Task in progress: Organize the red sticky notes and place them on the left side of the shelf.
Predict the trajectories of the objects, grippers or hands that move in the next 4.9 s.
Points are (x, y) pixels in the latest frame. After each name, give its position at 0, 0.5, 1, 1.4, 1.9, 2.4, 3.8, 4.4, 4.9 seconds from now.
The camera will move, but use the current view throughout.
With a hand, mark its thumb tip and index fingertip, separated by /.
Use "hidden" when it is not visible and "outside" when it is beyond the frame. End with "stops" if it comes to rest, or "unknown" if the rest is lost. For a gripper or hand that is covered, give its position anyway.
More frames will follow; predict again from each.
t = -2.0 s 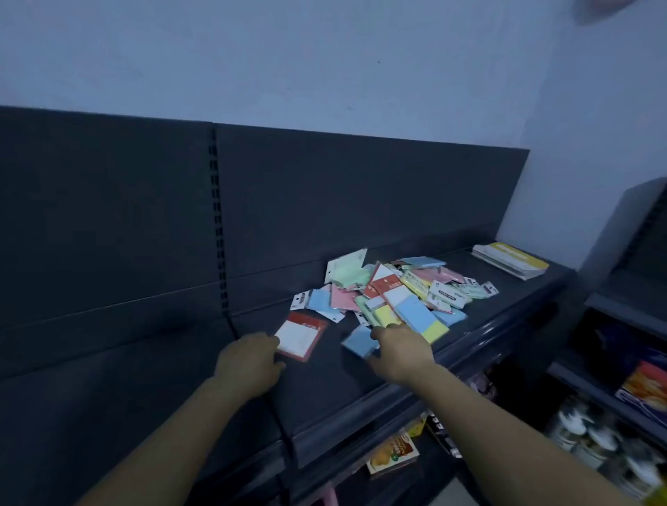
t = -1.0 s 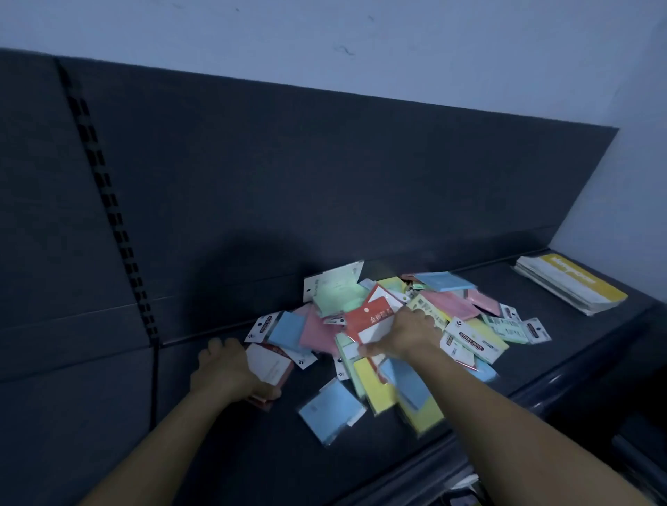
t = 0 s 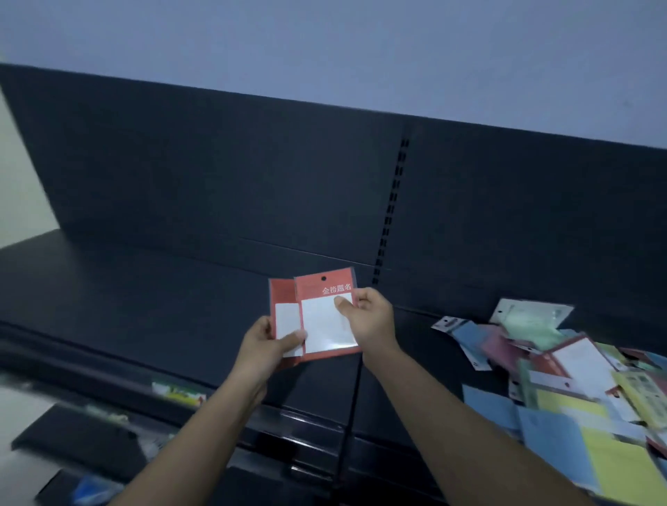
red sticky note pack: (286, 318) (62, 294) (13, 260) (15, 253) (21, 252) hidden hidden hidden hidden
red sticky note pack: (327, 313) (110, 292) (52, 248) (44, 243) (41, 245) (47, 245) stops
blue sticky note pack: (490, 407) (490, 407) (490, 407) (490, 407) (490, 407) (490, 407) (490, 407) (497, 408) (440, 362)
blue sticky note pack: (558, 443) (558, 443) (558, 443) (558, 443) (558, 443) (558, 443) (558, 443) (548, 427) (494, 378)
left hand: (302, 335)/(293, 325) (89, 306)/(80, 296) (13, 271)/(16, 257) (19, 263)/(18, 250) (10, 260)/(11, 263) (38, 239)/(54, 226) (393, 371)/(406, 353) (482, 420)/(478, 393) (433, 362)/(431, 360)
right hand: (336, 301)/(342, 302) (134, 310)/(144, 279) (76, 253)/(83, 235) (64, 244)/(68, 230) (44, 259)/(62, 252) (64, 250)/(79, 237) (451, 424)/(487, 412) (528, 441)/(580, 443) (498, 385)/(506, 373)

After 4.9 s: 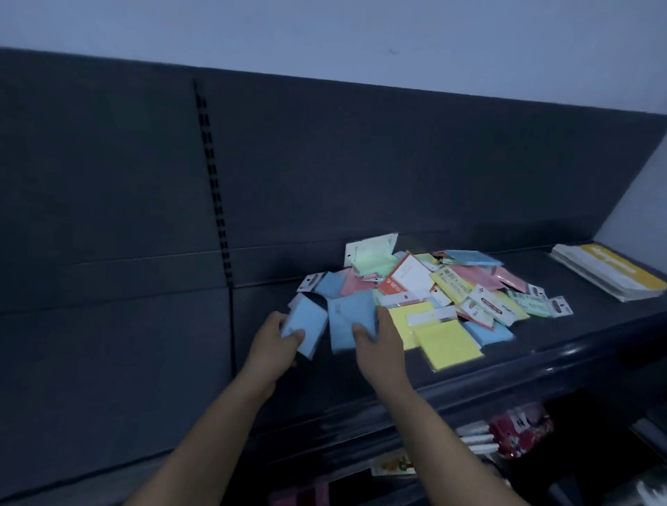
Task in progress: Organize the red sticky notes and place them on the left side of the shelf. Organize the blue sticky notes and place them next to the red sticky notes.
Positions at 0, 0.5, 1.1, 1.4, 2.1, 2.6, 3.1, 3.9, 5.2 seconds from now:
blue sticky note pack: (305, 324) (32, 398) outside outside outside outside outside stops
blue sticky note pack: (351, 319) (113, 364) outside outside outside outside outside stops
left hand: (300, 327)/(298, 326) (56, 404)/(55, 397) outside outside outside outside outside (102, 372)/(118, 335) (405, 334)/(395, 312)
right hand: (356, 323)/(360, 310) (136, 365)/(135, 339) outside outside outside outside outside (181, 397)/(209, 346) (433, 353)/(475, 337)

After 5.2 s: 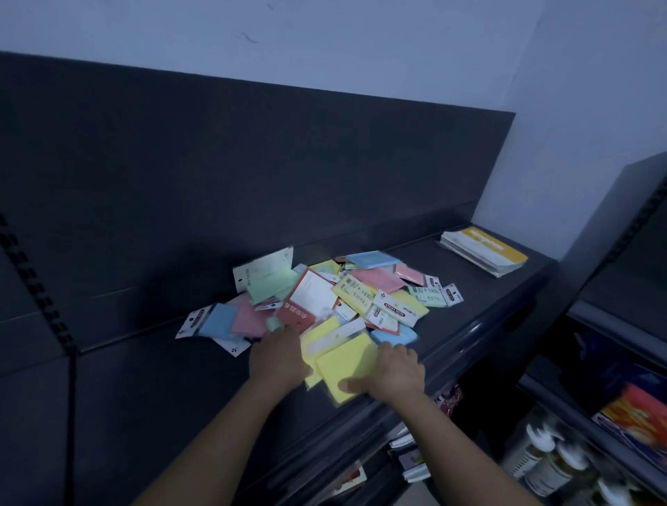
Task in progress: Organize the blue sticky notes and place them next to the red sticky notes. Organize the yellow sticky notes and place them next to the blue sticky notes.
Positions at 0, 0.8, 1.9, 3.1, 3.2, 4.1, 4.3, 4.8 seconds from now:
yellow sticky note pack: (317, 339) (49, 465) hidden hidden hidden hidden hidden hidden
yellow sticky note pack: (347, 363) (143, 432) hidden outside outside stops
left hand: (309, 363)/(296, 339) (74, 455)/(96, 448) unknown
right hand: (340, 379)/(380, 347) (188, 391)/(199, 358) outside outside outside outside (76, 487)/(119, 416) (275, 404)/(299, 365)

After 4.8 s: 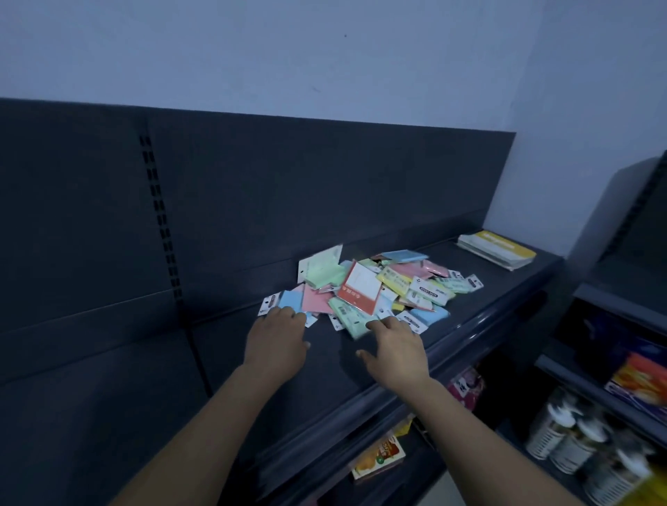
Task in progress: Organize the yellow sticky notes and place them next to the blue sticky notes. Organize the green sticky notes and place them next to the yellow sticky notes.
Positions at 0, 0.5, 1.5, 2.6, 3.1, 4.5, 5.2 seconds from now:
green sticky note pack: (324, 270) (327, 268) (284, 327) outside outside outside outside
green sticky note pack with barcode: (351, 317) (350, 312) (325, 345) outside outside outside outside
left hand: (311, 334)/(304, 316) (336, 296)/(323, 289) (273, 343)/(279, 325) outside outside outside (242, 339)/(243, 321)
right hand: (356, 346)/(368, 322) (344, 326)/(369, 311) (333, 347)/(337, 320) outside outside outside/(7, 379) (296, 349)/(305, 321)

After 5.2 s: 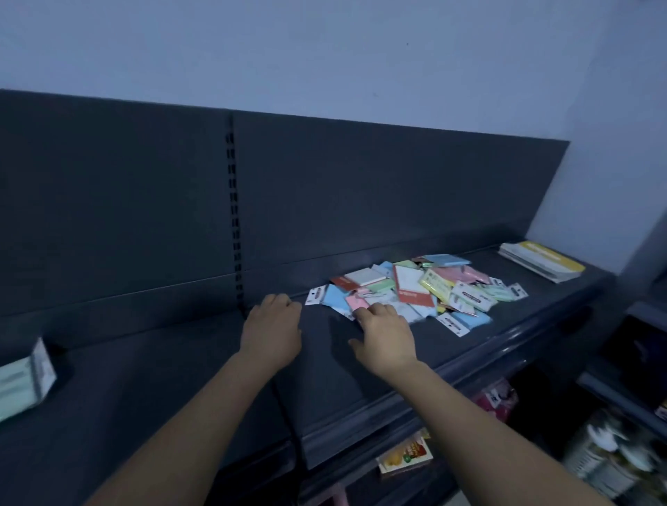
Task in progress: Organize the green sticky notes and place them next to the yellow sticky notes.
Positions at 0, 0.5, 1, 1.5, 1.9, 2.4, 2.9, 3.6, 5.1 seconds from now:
blue sticky note pack: (333, 296) (333, 296) (337, 292) (330, 296) (292, 310) (119, 431) outside outside outside
blue sticky note pack: (393, 309) (393, 309) (384, 296) (378, 289) (331, 296) (173, 382) outside outside outside
left hand: (300, 322)/(300, 306) (344, 311)/(337, 304) (357, 304)/(334, 302) (320, 290)/(319, 296) (281, 314)/(281, 309) (86, 448)/(97, 433) outside outside outside
right hand: (348, 336)/(356, 312) (396, 328)/(406, 311) (391, 311)/(395, 304) (398, 298)/(392, 294) (349, 303)/(346, 304) (200, 377)/(192, 369) outside outside outside

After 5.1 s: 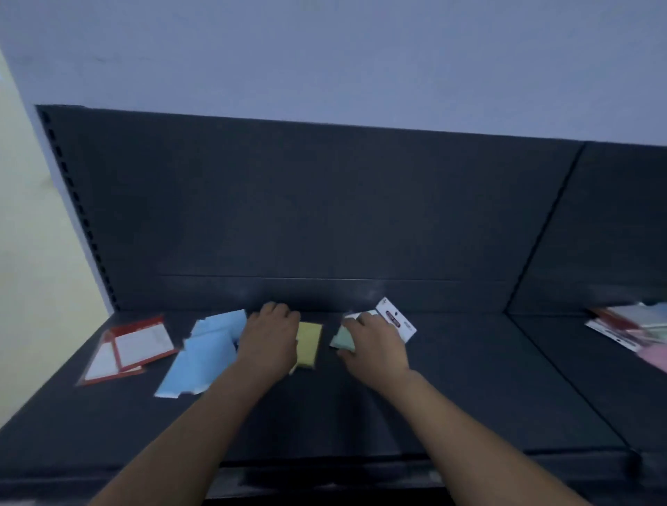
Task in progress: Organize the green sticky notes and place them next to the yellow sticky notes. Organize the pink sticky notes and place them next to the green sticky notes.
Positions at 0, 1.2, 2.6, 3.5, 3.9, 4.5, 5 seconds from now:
pink sticky note pack: (654, 356) (654, 356) outside (616, 336) (532, 350) (445, 341) (420, 343)
pink sticky note pack: outside outside outside outside (596, 327) (486, 322) (460, 331)
left hand: (292, 338)/(297, 318) outside/(660, 362) outside (636, 333)/(649, 335) (547, 352)/(562, 351) (468, 351)/(446, 332) (450, 350)/(416, 341)
right hand: (337, 345)/(343, 320) outside outside outside (606, 335)/(584, 315) (489, 325)/(475, 296) (468, 343)/(461, 323)

